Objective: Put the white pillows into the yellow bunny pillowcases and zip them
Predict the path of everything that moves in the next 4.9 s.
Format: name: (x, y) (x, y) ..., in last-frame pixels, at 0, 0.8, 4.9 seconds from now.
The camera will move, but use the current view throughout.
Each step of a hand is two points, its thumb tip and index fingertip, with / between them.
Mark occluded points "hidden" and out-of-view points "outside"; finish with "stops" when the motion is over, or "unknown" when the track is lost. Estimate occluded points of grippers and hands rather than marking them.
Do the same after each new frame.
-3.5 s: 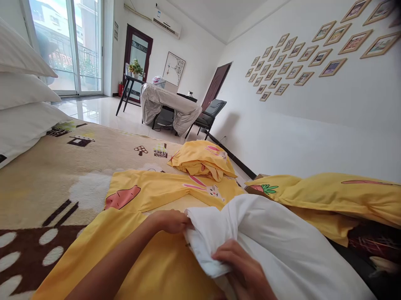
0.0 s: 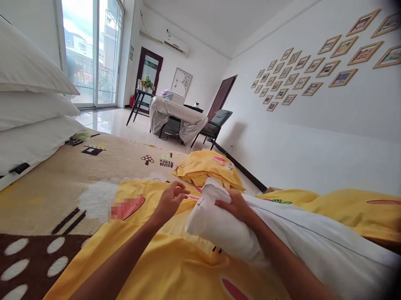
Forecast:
white pillow: (288, 242) (266, 227) (263, 233)
yellow bunny pillowcase: (166, 250) (165, 245) outside
left hand: (185, 196)/(187, 194) (165, 228)/(165, 237) (129, 246)/(124, 239)
right hand: (215, 200)/(216, 196) (201, 213)/(200, 207) (217, 258)/(197, 274)

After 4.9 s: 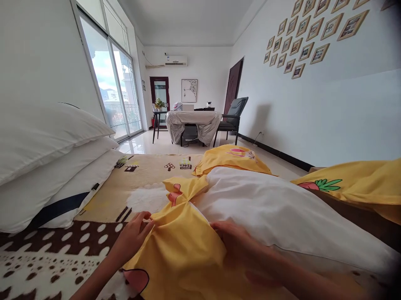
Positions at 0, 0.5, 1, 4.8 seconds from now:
yellow bunny pillowcase: (179, 242) (192, 248) (187, 234) (183, 221)
left hand: (154, 221)/(153, 220) (189, 220)/(189, 222) (161, 200)/(159, 197) (161, 193)/(160, 199)
right hand: (214, 226)/(200, 238) (229, 236)/(230, 246) (236, 228)/(243, 230) (157, 195)/(159, 203)

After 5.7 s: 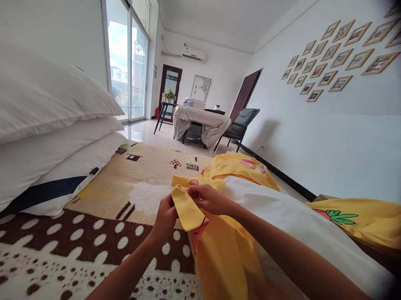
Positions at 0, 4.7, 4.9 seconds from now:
yellow bunny pillowcase: (216, 240) (207, 238) (209, 237)

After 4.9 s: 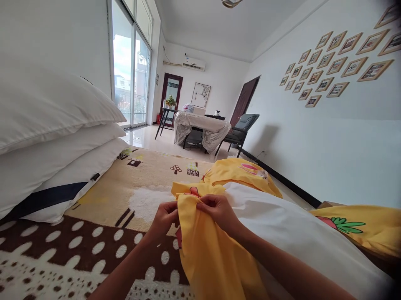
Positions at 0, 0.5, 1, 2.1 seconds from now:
left hand: (185, 211)/(184, 216) (186, 233)/(190, 229) (188, 212)/(191, 216) (196, 214)/(196, 208)
right hand: (195, 204)/(196, 208) (200, 194)/(201, 199) (196, 200)/(200, 205) (190, 212)/(196, 217)

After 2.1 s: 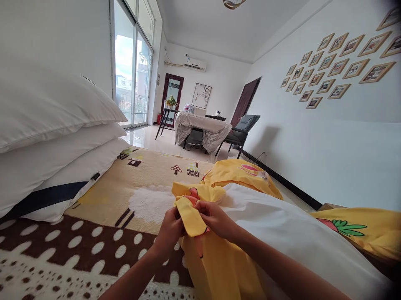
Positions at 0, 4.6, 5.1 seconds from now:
right hand: (191, 213)/(196, 218) (208, 221)/(210, 222) (192, 211)/(197, 217)

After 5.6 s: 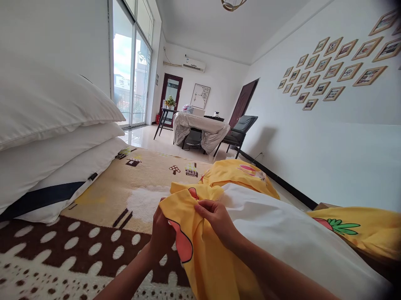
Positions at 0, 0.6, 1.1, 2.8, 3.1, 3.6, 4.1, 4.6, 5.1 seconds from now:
left hand: (181, 215)/(179, 214) (193, 221)/(198, 221) (188, 215)/(191, 211) unknown
right hand: (194, 205)/(192, 210) (194, 208)/(196, 212) (187, 207)/(193, 215) (189, 210)/(196, 217) (188, 210)/(194, 216) (191, 217)/(191, 219) (187, 212)/(194, 220) (204, 211)/(211, 216) (185, 209)/(187, 217)

